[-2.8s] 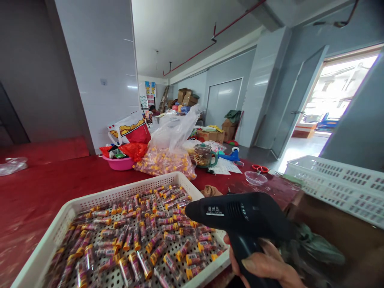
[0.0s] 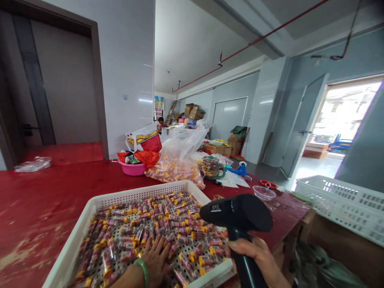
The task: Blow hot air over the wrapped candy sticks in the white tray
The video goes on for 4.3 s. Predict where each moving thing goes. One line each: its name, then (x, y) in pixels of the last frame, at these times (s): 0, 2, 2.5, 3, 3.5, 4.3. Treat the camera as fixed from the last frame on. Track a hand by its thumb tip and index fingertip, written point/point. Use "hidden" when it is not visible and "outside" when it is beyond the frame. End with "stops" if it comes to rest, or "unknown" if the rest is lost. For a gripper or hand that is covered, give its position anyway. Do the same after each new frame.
black heat gun: (236, 218) (210, 229) (215, 226) (220, 224) (221, 223) (223, 220)
bunch of wrapped candy sticks with yellow caps: (153, 236) (144, 233) (145, 235) (144, 236) (143, 233) (148, 233)
left hand: (173, 266)/(170, 243) (167, 260)/(172, 243) outside/(187, 257) outside/(182, 253) outside/(185, 255) (176, 267)/(177, 241)
right hand: (232, 242)/(231, 256) (217, 257)/(204, 251) unknown

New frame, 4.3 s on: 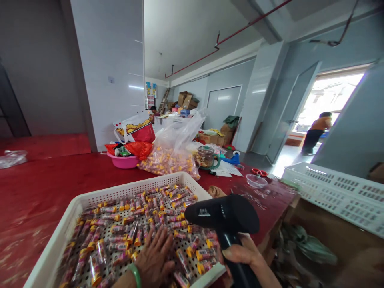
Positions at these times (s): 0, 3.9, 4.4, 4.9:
black heat gun: (224, 218) hidden hidden (174, 199)
bunch of wrapped candy sticks with yellow caps: (141, 232) (156, 246) (152, 245) (146, 253)
left hand: (172, 264)/(173, 237) outside/(146, 247) outside/(125, 260) (118, 236)/(111, 222)

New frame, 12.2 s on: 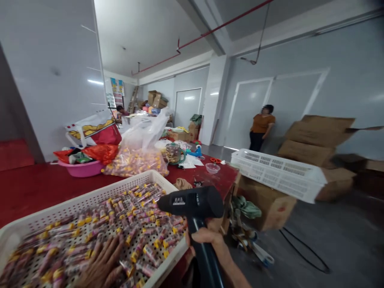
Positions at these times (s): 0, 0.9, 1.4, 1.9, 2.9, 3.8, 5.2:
black heat gun: (194, 208) (196, 191) hidden hidden hidden (188, 200) (184, 197)
bunch of wrapped candy sticks with yellow caps: (108, 238) (119, 236) (119, 232) (120, 243) (119, 250) (120, 254) (117, 229)
left hand: (120, 265)/(126, 242) (152, 213)/(148, 202) (156, 194)/(152, 185) (155, 210)/(152, 196) (151, 264)/(148, 243) outside/(108, 271) (130, 239)/(136, 223)
right hand: (193, 236)/(186, 229) (196, 207)/(191, 210) unknown

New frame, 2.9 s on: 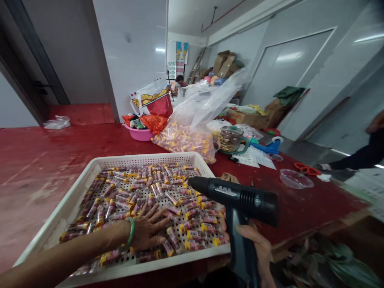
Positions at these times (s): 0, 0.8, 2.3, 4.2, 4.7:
black heat gun: hidden (231, 206) (227, 200) (189, 207) (183, 208)
bunch of wrapped candy sticks with yellow caps: (147, 210) (147, 214) (151, 191) (139, 187) hidden
left hand: (169, 240)/(172, 218) (128, 233)/(137, 220) (159, 204)/(167, 194) (120, 192)/(129, 186) unknown

